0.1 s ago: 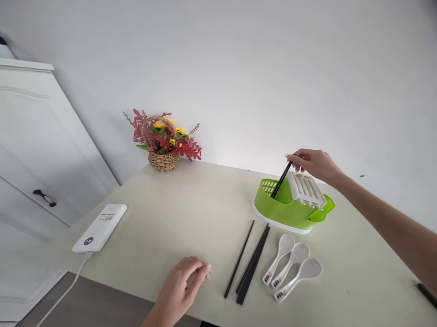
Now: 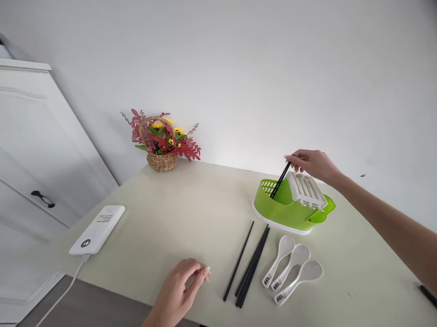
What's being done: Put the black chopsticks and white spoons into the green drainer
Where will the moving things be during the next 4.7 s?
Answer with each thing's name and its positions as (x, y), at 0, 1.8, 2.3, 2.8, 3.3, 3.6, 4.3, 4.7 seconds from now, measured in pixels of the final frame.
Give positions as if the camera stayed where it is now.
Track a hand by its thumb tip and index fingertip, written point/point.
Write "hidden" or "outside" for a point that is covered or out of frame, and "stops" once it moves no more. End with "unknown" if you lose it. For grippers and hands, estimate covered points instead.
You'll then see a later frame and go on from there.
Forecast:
pair of black chopsticks: (240, 260) (214, 221) (219, 217) (235, 233) (241, 244) (243, 247) (248, 243) (315, 151)
left hand: (207, 270)/(208, 284) (207, 236)/(206, 244) (222, 240)/(223, 241) (233, 252)/(235, 255) (236, 266)/(237, 267) (238, 270)/(237, 270) (234, 265)/(233, 248) (230, 267)/(232, 268)

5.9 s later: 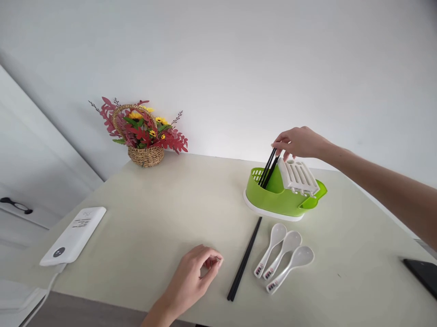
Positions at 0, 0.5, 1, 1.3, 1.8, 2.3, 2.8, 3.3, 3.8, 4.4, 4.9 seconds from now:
pair of black chopsticks: (245, 259) (245, 259) (245, 259) (246, 252) (237, 233) (245, 237) (231, 256) (230, 262) (237, 264) (342, 151) (267, 167)
left hand: (220, 261)/(222, 269) (222, 262)/(222, 269) (230, 264)/(228, 266) (248, 272)/(243, 258) (226, 247)/(230, 253) (247, 264)/(243, 267) (221, 275)/(226, 280) (219, 277)/(222, 284) (223, 277)/(227, 278) (223, 275)/(228, 287) (220, 278)/(225, 290)
right hand: (273, 146)/(275, 151) (290, 197)/(277, 194) (334, 295)/(312, 263) (352, 288)/(337, 263) (355, 290)/(343, 268) (291, 267)/(277, 238) (228, 270)/(224, 275) (224, 273)/(221, 275) (251, 269)/(248, 276) (411, 127)/(384, 143) (267, 149)/(273, 158)

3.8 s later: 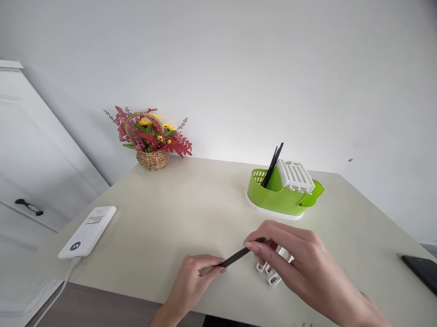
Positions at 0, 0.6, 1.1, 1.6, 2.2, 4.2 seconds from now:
pair of black chopsticks: (240, 254) (329, 148) (266, 167) stops
white spoon: (278, 277) (278, 277) (278, 277) (278, 277) (278, 277) (292, 182)
left hand: (227, 266)/(230, 269) (227, 264)/(232, 276) (224, 267)/(229, 279) (224, 265)/(228, 277) (230, 261)/(231, 273) (225, 264)/(229, 278)
right hand: (252, 245)/(250, 253) (375, 125)/(360, 139) (265, 150)/(271, 158) (276, 189)/(272, 187) (318, 254)/(301, 243) (293, 184)/(299, 193)

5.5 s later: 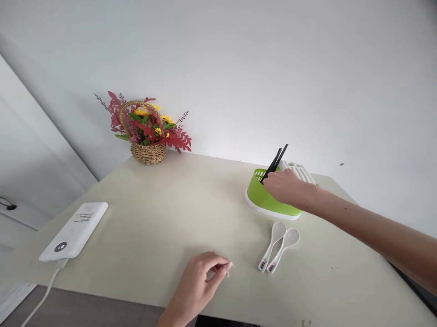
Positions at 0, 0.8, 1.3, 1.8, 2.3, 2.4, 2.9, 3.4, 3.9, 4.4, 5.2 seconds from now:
white spoon: (284, 248) (284, 248) (284, 248) (297, 256) (293, 262) (295, 263) (305, 150) (290, 154) (273, 179) (268, 181) (267, 183)
right hand: (280, 190)/(276, 196) (299, 192)/(279, 189) (317, 234)/(305, 231) (300, 229)/(299, 225) (300, 242)/(304, 251) (303, 238)/(305, 248) (335, 149)/(326, 149) (309, 156)/(306, 156) (287, 180)/(283, 186) (281, 181)/(277, 187) (288, 196)/(277, 189)

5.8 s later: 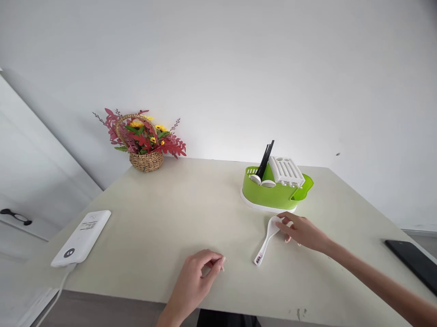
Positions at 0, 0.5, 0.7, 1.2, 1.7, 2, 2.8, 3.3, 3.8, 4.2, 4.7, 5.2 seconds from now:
white spoon: (268, 238) (278, 192) (292, 148) (263, 158) (254, 171) (250, 172) (288, 159) stops
green utensil drainer: (275, 187) (275, 187) (275, 187) (275, 187) (275, 187) (275, 187) (275, 187) (275, 187) (277, 185) (289, 182) (310, 175) (312, 175)
left hand: (224, 259)/(227, 270) (224, 259)/(227, 271) (224, 259)/(226, 272) (222, 261)/(226, 273) (221, 260)/(225, 273) (221, 260)/(225, 273) (223, 258)/(226, 271) (225, 256)/(227, 268) (227, 253)/(227, 266) stops
right hand: (278, 221)/(276, 225) (305, 179)/(301, 182) (323, 135)/(321, 138) (271, 146)/(274, 150) (253, 165)/(257, 169) (247, 171)/(249, 173) (271, 226)/(262, 222) (308, 216)/(302, 202) (295, 204)/(293, 198) (309, 198)/(305, 193) (326, 187)/(323, 184) (298, 216)/(304, 203)

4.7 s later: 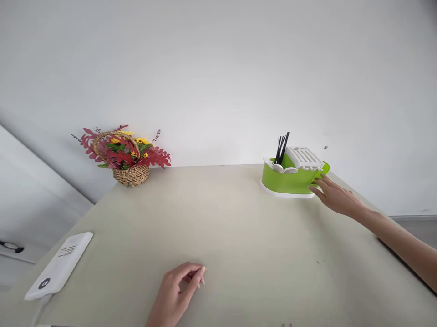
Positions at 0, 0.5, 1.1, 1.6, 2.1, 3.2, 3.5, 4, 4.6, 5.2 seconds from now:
left hand: (205, 270)/(206, 282) (204, 272)/(206, 283) (200, 280)/(204, 289) (198, 282)/(202, 292) stops
right hand: (311, 187)/(309, 183) (284, 221)/(290, 205) (280, 226)/(282, 212) (280, 227)/(281, 214) unknown

